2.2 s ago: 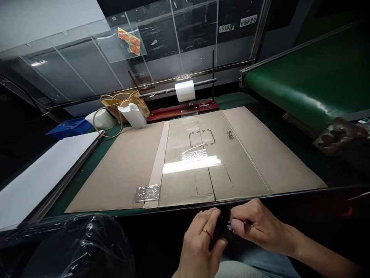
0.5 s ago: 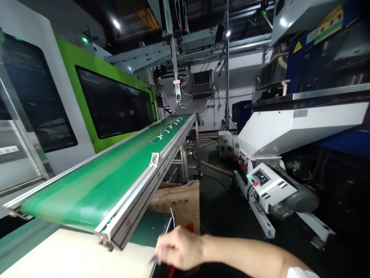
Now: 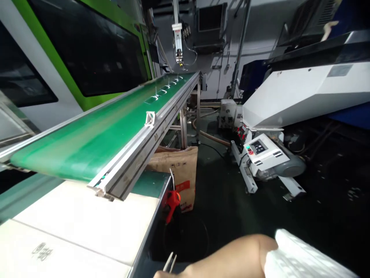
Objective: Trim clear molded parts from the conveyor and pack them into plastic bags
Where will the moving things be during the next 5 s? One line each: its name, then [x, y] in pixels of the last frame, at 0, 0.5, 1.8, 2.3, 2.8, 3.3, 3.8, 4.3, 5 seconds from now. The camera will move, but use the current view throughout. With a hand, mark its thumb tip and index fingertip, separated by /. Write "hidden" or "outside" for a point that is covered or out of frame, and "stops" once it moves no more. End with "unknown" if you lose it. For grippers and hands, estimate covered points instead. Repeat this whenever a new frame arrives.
metal trimming knife: [143, 267] outside outside outside outside outside outside outside outside

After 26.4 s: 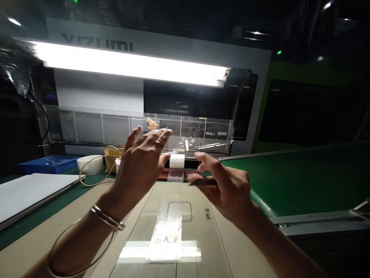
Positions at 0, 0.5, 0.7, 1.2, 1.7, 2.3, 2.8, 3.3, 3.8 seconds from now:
metal trimming knife: [209, 182] [204, 240] [199, 261] outside outside outside outside outside outside
clear molded plate pair with runner: [187, 143] [140, 194] [121, 266] outside outside outside outside outside outside
left hand: [169, 153]/[172, 131] [157, 213]/[157, 189] outside/[154, 244] outside outside outside outside outside outside
right hand: [192, 179]/[195, 161] [204, 241]/[200, 248] outside/[190, 268] outside outside outside outside outside outside

